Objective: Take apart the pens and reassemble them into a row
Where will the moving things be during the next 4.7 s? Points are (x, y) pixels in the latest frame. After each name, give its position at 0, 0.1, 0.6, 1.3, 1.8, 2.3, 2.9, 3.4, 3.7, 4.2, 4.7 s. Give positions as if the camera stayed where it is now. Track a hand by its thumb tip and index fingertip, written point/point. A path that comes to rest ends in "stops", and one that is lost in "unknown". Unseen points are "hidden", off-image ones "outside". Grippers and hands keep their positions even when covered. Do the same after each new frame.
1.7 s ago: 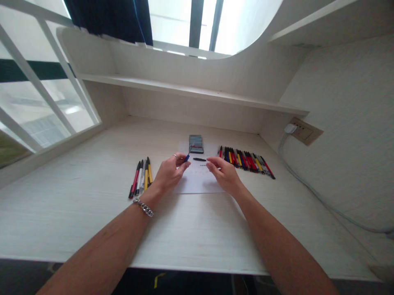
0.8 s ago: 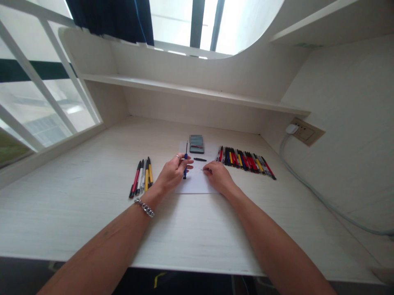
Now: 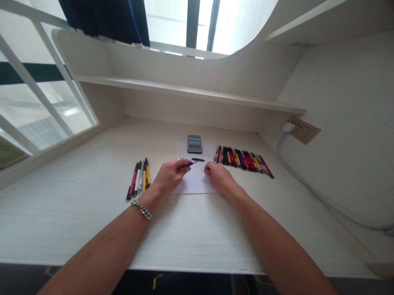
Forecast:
blue pen: (184, 166) (184, 167) (186, 170) (188, 172) (184, 168) (182, 168) (185, 169) (185, 171) (187, 172) (189, 174) (190, 174)
black pen grip section: (198, 160) (198, 160) (198, 160) (198, 160) (198, 160) (198, 160) (211, 165) (210, 167) (208, 168) (203, 171) (202, 173)
left hand: (190, 168)/(193, 164) (190, 169)/(194, 163) (188, 171)/(195, 165) (191, 175)/(198, 170) (185, 171)/(192, 167) (186, 169)/(191, 166) (189, 171)/(194, 168) (189, 173)/(195, 169) (189, 174)/(195, 171) (192, 177)/(195, 176) (192, 177)/(196, 177)
right hand: (207, 171)/(205, 172) (211, 165)/(207, 165) (212, 164)/(207, 164) (204, 171)/(199, 171) (210, 164)/(207, 162) (203, 161)/(201, 161) (215, 167)/(214, 164) (215, 168)/(213, 165) (213, 169)/(210, 167) (208, 173)/(204, 171) (206, 174)/(203, 173)

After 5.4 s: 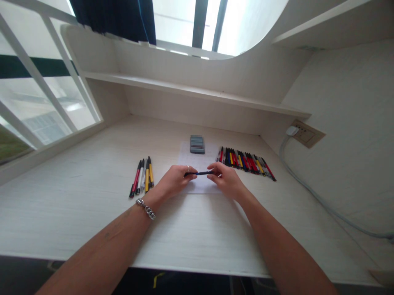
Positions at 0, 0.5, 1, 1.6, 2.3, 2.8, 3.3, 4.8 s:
blue pen: (194, 174) (194, 174) (195, 174) (196, 175) (197, 175) (199, 175) (202, 169) (239, 165)
right hand: (208, 176)/(207, 170) (208, 175)/(207, 172) (209, 176)/(207, 177) (206, 172)/(206, 180) (208, 170)/(208, 181) (207, 173)/(207, 182) (215, 166)/(213, 170) (251, 147)/(241, 165)

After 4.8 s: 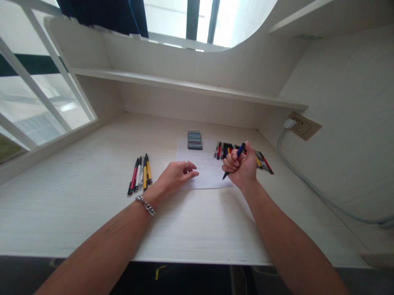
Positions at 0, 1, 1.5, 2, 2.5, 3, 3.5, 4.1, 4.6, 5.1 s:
blue pen: (236, 159) (235, 158) (231, 163) (225, 160) (222, 162) (225, 161) (209, 164) (207, 165) (204, 170) (272, 149)
left hand: (197, 173)/(197, 169) (194, 170)/(194, 168) (190, 172)/(192, 168) (191, 176)/(194, 172) (192, 177)/(194, 172) (193, 176)/(194, 171) (196, 171)/(197, 173) (193, 170)/(193, 172) (189, 167)/(190, 166) (190, 162)/(193, 162)
right hand: (248, 141)/(238, 159) (247, 141)/(237, 159) (235, 144)/(228, 155) (214, 157)/(218, 161) (211, 164)/(211, 167) (213, 159)/(215, 164) (219, 152)/(215, 160) (217, 153)/(214, 163) (218, 174)/(213, 174) (274, 155)/(275, 154)

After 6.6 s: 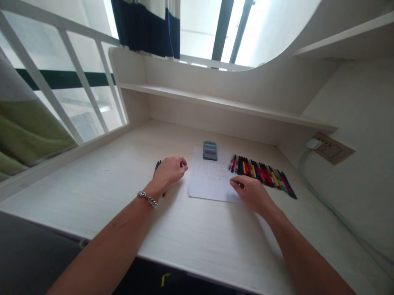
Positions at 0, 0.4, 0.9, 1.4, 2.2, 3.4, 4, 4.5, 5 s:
yellow pen: hidden (165, 181) (166, 182) (177, 170) (212, 177) (212, 179) (210, 177) stops
left hand: (187, 166)/(186, 166) (168, 173)/(162, 176) (169, 173)/(162, 176) (180, 166)/(177, 171) (214, 180)/(213, 176) (211, 178)/(211, 179) (212, 179)/(211, 178) (219, 180)/(219, 181) (215, 177)/(215, 183)
right hand: (233, 181)/(229, 181) (217, 186)/(214, 188) (215, 191)/(212, 192) (222, 185)/(219, 186) (237, 178)/(234, 178) (224, 182)/(221, 181) (224, 174)/(222, 185) (223, 174)/(222, 187) (223, 177)/(219, 182)

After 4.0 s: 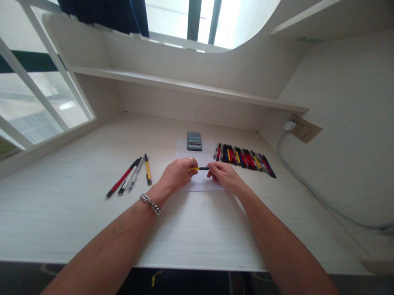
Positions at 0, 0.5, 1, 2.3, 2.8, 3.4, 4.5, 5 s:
left hand: (196, 171)/(196, 169) (203, 171)/(204, 171) (200, 168)/(200, 174) (200, 170)/(198, 175) (201, 171)/(201, 170) (199, 171)/(198, 178) (198, 170)/(197, 175) (199, 173)/(199, 173)
right hand: (208, 164)/(207, 175) (207, 164)/(208, 178) (207, 167)/(204, 173) (205, 170)/(201, 171) (206, 163)/(205, 178) (204, 172)/(200, 172) (206, 170)/(201, 172) (206, 168)/(205, 178)

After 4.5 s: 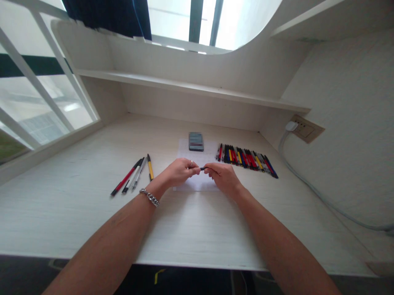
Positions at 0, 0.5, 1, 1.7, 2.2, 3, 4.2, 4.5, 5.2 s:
right hand: (207, 170)/(203, 172) (207, 168)/(206, 178) (207, 167)/(205, 170) (207, 165)/(205, 174) (209, 169)/(206, 171) (212, 167)/(210, 167) (206, 167)/(205, 171) (206, 167)/(204, 171) (206, 166)/(206, 174)

